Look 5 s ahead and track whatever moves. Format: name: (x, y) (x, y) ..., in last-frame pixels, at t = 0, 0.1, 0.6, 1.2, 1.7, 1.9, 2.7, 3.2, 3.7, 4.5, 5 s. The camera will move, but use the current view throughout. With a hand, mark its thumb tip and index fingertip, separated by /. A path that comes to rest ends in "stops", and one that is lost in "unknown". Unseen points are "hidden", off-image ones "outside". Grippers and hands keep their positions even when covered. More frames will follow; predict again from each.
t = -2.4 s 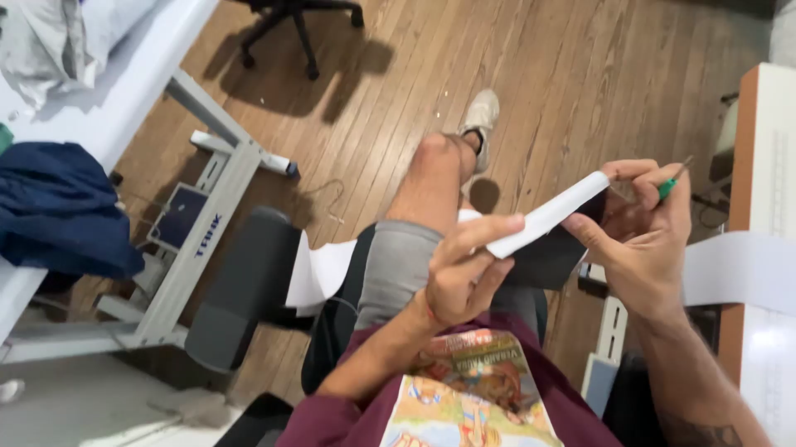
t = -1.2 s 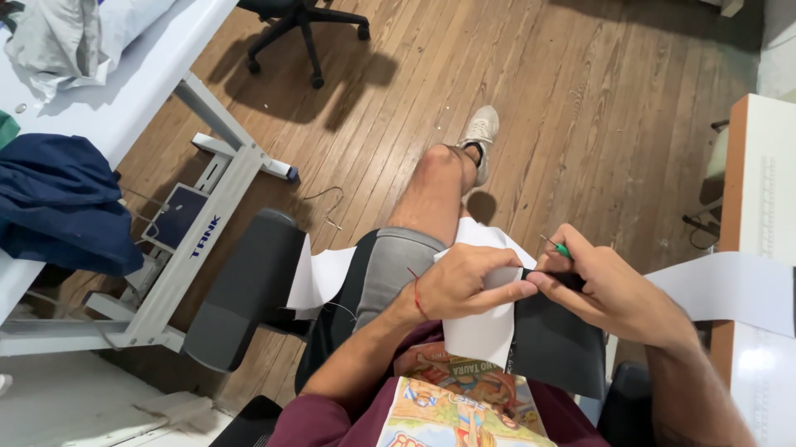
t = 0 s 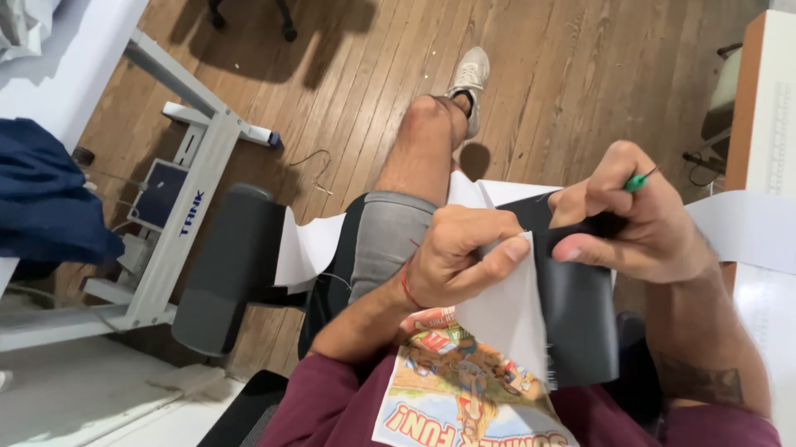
black and white stitched fabric piece: (547, 292) (533, 293) (543, 285) (549, 278) (544, 246) (549, 254) (547, 257) (542, 260) (542, 260) (517, 271) (524, 272)
green seam ripper: (636, 183) (614, 203) (643, 202) (563, 169) (557, 285) (556, 290) (555, 290) (550, 290) (550, 288) (537, 269) (542, 276)
left hand: (523, 241)/(509, 260) (499, 244)/(537, 235) (525, 248)/(519, 257) (521, 244)/(528, 245) (528, 253)/(526, 245) (531, 258)/(530, 248) (528, 261)/(531, 254) (524, 265)/(530, 257) (524, 263)/(528, 255) (518, 254)/(522, 258) (517, 251)/(531, 247)
right hand: (562, 253)/(622, 206) (542, 262)/(585, 223) (558, 261)/(619, 225) (554, 224)/(555, 192) (556, 289)/(612, 320) (550, 291)/(608, 320) (552, 290)/(596, 311) (549, 293)/(589, 312) (549, 291)/(589, 311) (534, 282)/(563, 293) (538, 282)/(580, 300)

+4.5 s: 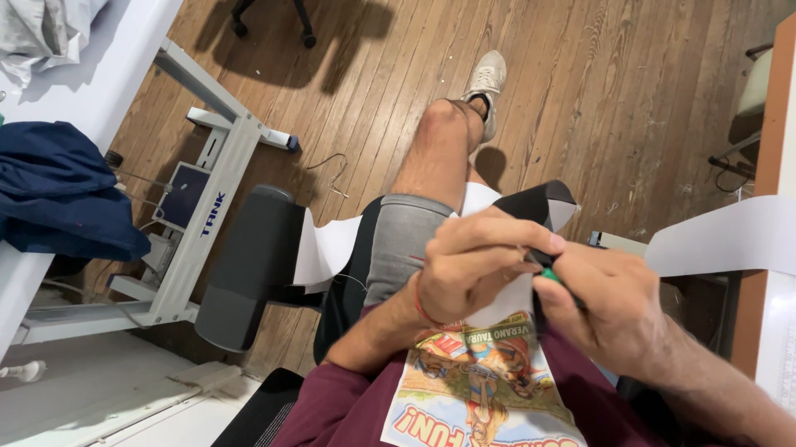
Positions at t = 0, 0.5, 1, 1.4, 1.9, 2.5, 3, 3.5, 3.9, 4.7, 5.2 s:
black and white stitched fabric piece: (529, 276) (535, 277) (532, 281) (527, 284) (526, 283) (512, 275) (505, 283) (511, 292) (504, 287) (506, 294) (508, 302)
green seam ripper: (550, 274) (555, 282) (555, 278) (551, 269) (547, 253) (595, 206) (554, 253) (579, 236) (556, 238) (554, 223) (576, 212)
left hand: (529, 259)/(533, 263) (528, 256)/(542, 252) (526, 252)/(537, 257) (528, 253)/(536, 261) (529, 249)/(536, 248) (510, 235)/(503, 216) (488, 253)/(478, 260) (485, 260)/(485, 276) (487, 253)/(471, 268) (487, 274)/(484, 273) (492, 277)/(493, 282)
right hand: (546, 288)/(576, 300) (550, 288)/(594, 307) (550, 284)/(587, 305) (550, 280)/(580, 300) (553, 263)/(570, 289) (530, 254)/(573, 230) (509, 265)/(538, 261) (516, 265)/(571, 256) (506, 267)/(510, 251) (505, 273)/(516, 252) (518, 276)/(557, 241)

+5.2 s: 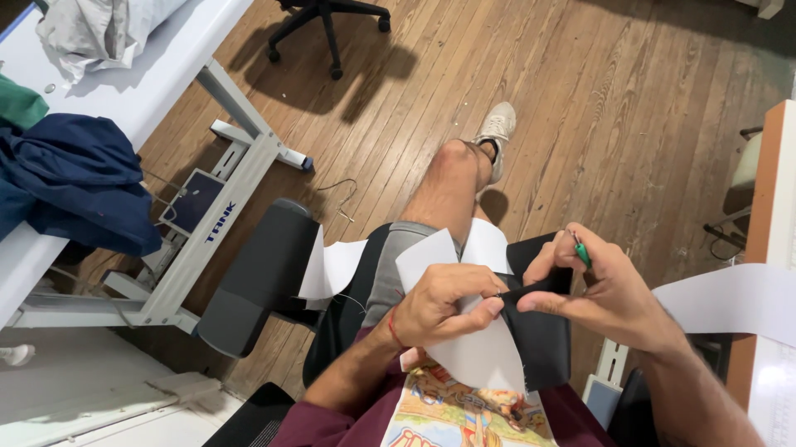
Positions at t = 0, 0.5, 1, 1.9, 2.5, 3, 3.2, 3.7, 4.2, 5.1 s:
black and white stitched fabric piece: (512, 329) (510, 273) (511, 291) (510, 263) (512, 268) (515, 265) (515, 263) (515, 276) (502, 310) (509, 320)
green seam ripper: (582, 251) (570, 171) (602, 215) (527, 284) (524, 288) (519, 286) (516, 279) (559, 225) (539, 237) (568, 262)
left hand: (500, 303)/(500, 308) (492, 243)/(500, 251) (504, 256)/(497, 262) (499, 263)/(493, 266) (501, 271)/(495, 273) (502, 271)/(496, 275) (502, 272)/(499, 275) (499, 272)/(492, 271) (493, 285)/(489, 286) (492, 293)/(489, 310)
right hand: (523, 307)/(563, 276) (516, 220)/(555, 197) (542, 250)/(589, 239) (525, 290)/(568, 303) (518, 293)/(561, 306) (513, 289)/(552, 308) (511, 289)/(545, 300) (542, 248)/(547, 250) (503, 284)/(540, 259) (507, 297)/(558, 284)

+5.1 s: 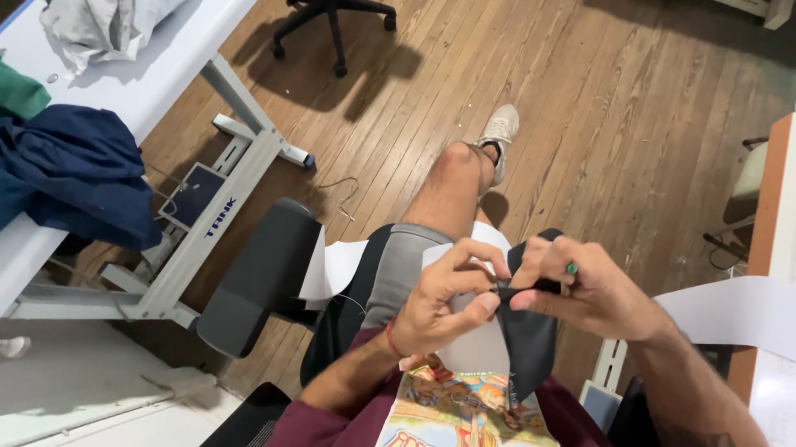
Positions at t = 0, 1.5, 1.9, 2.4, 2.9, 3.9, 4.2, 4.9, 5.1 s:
black and white stitched fabric piece: (510, 325) (516, 260) (513, 255) (520, 275) (517, 313) (527, 285) (522, 284) (522, 276) (523, 276)
green seam ripper: (571, 268) (525, 283) (518, 275) (578, 233) (568, 247) (569, 231) (587, 289) (539, 312) (539, 313)
left hand: (494, 297)/(490, 314) (498, 266)/(493, 270) (497, 263)/(494, 272) (506, 270)/(508, 277) (499, 283)/(491, 297) (508, 287)/(497, 286) (509, 290)/(499, 290) (513, 294)/(504, 290) (515, 294)/(503, 290)
right hand: (509, 302)/(560, 291) (525, 286)/(549, 307) (519, 286)/(540, 300) (584, 239)/(533, 219) (527, 278)/(568, 273) (568, 237)/(551, 244) (579, 303)/(607, 295) (537, 314)/(578, 336) (538, 312)/(578, 337)

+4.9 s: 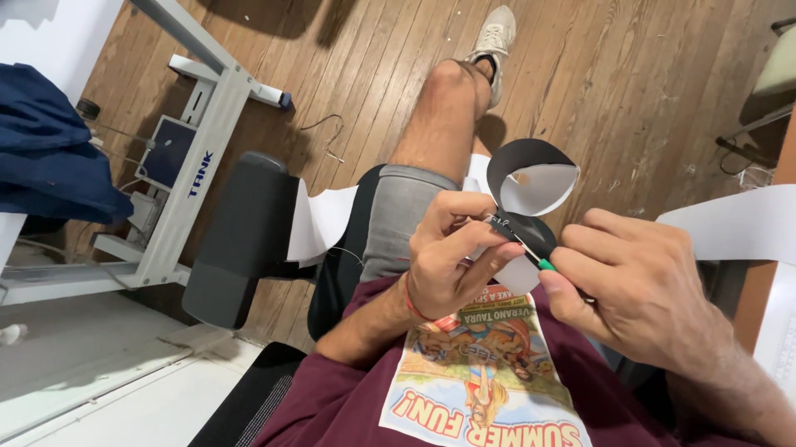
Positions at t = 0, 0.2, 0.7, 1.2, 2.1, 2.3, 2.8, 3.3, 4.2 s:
black and white stitched fabric piece: (525, 226) (525, 226) (514, 222) (525, 219) (535, 269) (534, 254) (543, 263) (513, 229) (496, 218)
green seam ripper: (545, 264) (545, 265) (527, 253) (534, 245) (595, 164) (594, 152) (604, 160) (595, 185) (523, 254)
left hand: (514, 248)/(504, 243) (517, 248)/(504, 242) (507, 245)/(496, 241) (519, 242)/(511, 240) (512, 248)/(504, 257) (508, 234)/(503, 242) (521, 259)/(518, 260) (500, 239)/(492, 239) (499, 245)/(490, 239)
right hand: (543, 268)/(588, 286) (543, 265)/(588, 287) (527, 263)/(558, 273) (541, 257)/(559, 265) (542, 238)/(589, 209) (541, 224)/(582, 196) (548, 249)/(593, 203) (601, 189)/(594, 200) (519, 258)/(554, 269)

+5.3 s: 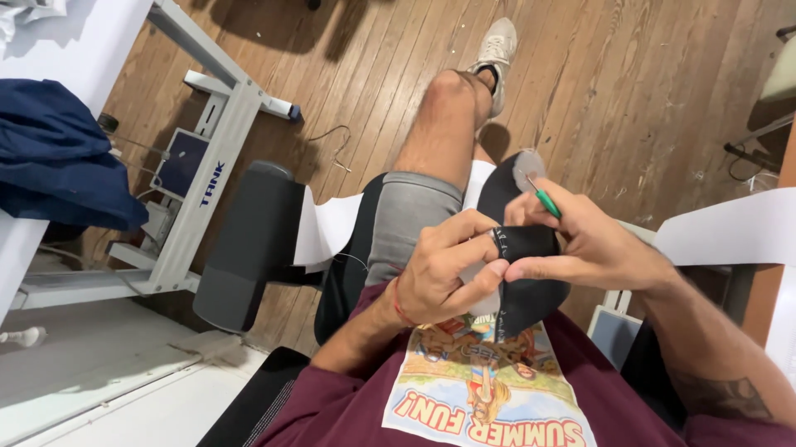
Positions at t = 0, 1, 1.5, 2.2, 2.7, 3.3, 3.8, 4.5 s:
black and white stitched fabric piece: (522, 255) (504, 233) (501, 233) (498, 222) (510, 250) (523, 273) (528, 257) (506, 236)
green seam ripper: (546, 201) (562, 264) (534, 270) (518, 255) (553, 181) (570, 187) (582, 184) (564, 272)
left hand: (501, 263)/(492, 266) (497, 243)/(490, 239) (503, 252)/(496, 242) (501, 253)/(495, 245) (502, 261)/(499, 264) (495, 259)/(492, 271) (510, 270)/(512, 270) (496, 253)/(489, 253)
right hand: (511, 268)/(555, 228) (561, 269)/(603, 286) (527, 264)/(583, 297) (511, 264)/(554, 272) (549, 230)/(540, 211) (526, 260)/(563, 221) (536, 258)/(576, 218) (560, 276)/(600, 287)

